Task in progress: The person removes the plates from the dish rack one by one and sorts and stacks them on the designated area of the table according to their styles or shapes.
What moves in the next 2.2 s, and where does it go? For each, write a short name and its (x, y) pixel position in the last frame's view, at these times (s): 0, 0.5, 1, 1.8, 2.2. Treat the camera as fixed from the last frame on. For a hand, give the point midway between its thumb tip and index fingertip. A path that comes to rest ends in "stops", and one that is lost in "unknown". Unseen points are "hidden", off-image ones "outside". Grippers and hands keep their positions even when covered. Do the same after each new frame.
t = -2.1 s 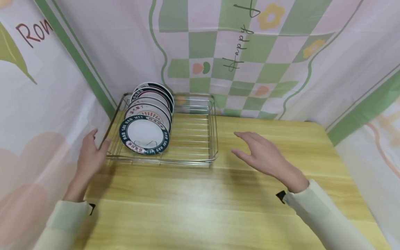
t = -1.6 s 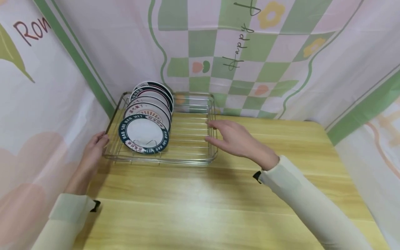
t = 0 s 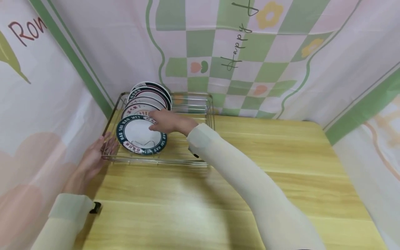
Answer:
white plate with teal lettered rim: (142, 134) (141, 136) (142, 135) (159, 120) (177, 107)
right hand: (156, 122) (159, 127) (161, 125) (183, 112) (203, 104)

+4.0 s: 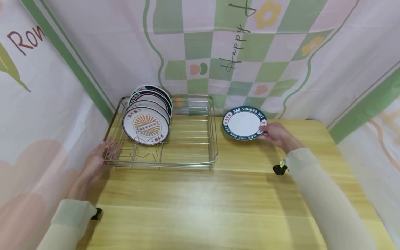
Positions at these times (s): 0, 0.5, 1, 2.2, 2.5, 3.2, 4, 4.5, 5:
white plate with teal lettered rim: (244, 124) (239, 128) (232, 129) (228, 130) stops
right hand: (266, 128) (263, 132) (260, 135) (262, 138) (266, 133) (236, 102) (184, 100) (169, 109) (165, 117)

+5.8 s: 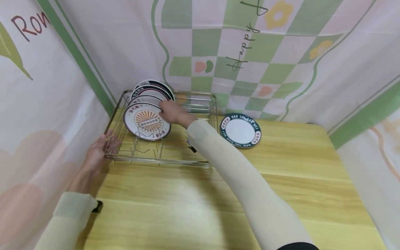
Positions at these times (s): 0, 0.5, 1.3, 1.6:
white plate with orange sunburst: (148, 122) (148, 116) (167, 102) (181, 96)
right hand: (170, 113) (172, 108) (192, 96) (207, 94)

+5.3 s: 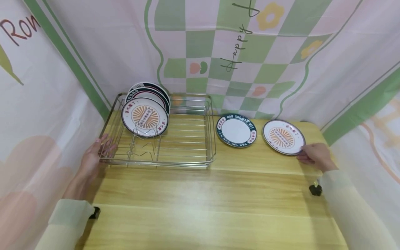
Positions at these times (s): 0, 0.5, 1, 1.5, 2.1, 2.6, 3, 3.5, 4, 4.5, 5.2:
white plate with orange sunburst: (145, 117) (145, 117) (145, 117) (145, 117) (145, 117) (145, 117) (145, 117) (144, 119) (143, 121) (144, 118) (161, 101)
right hand: (309, 149) (308, 139) (272, 113) (222, 93) (182, 100) (172, 110) (168, 112) (167, 114) (164, 115) (164, 110) (184, 100)

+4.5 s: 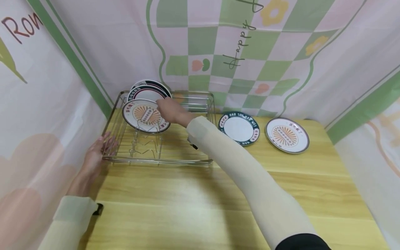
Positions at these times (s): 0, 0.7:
white plate with orange sunburst: (146, 116) (163, 99)
right hand: (166, 108) (186, 98)

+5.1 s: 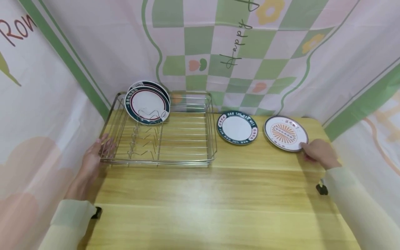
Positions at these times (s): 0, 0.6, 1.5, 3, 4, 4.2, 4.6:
teal-rimmed plate with red ring: (148, 105) (148, 105) (148, 105) (145, 109) (148, 103) (151, 99) (164, 89)
right hand: (312, 150) (285, 124) (202, 102) (168, 106) (173, 102) (176, 98) (188, 86)

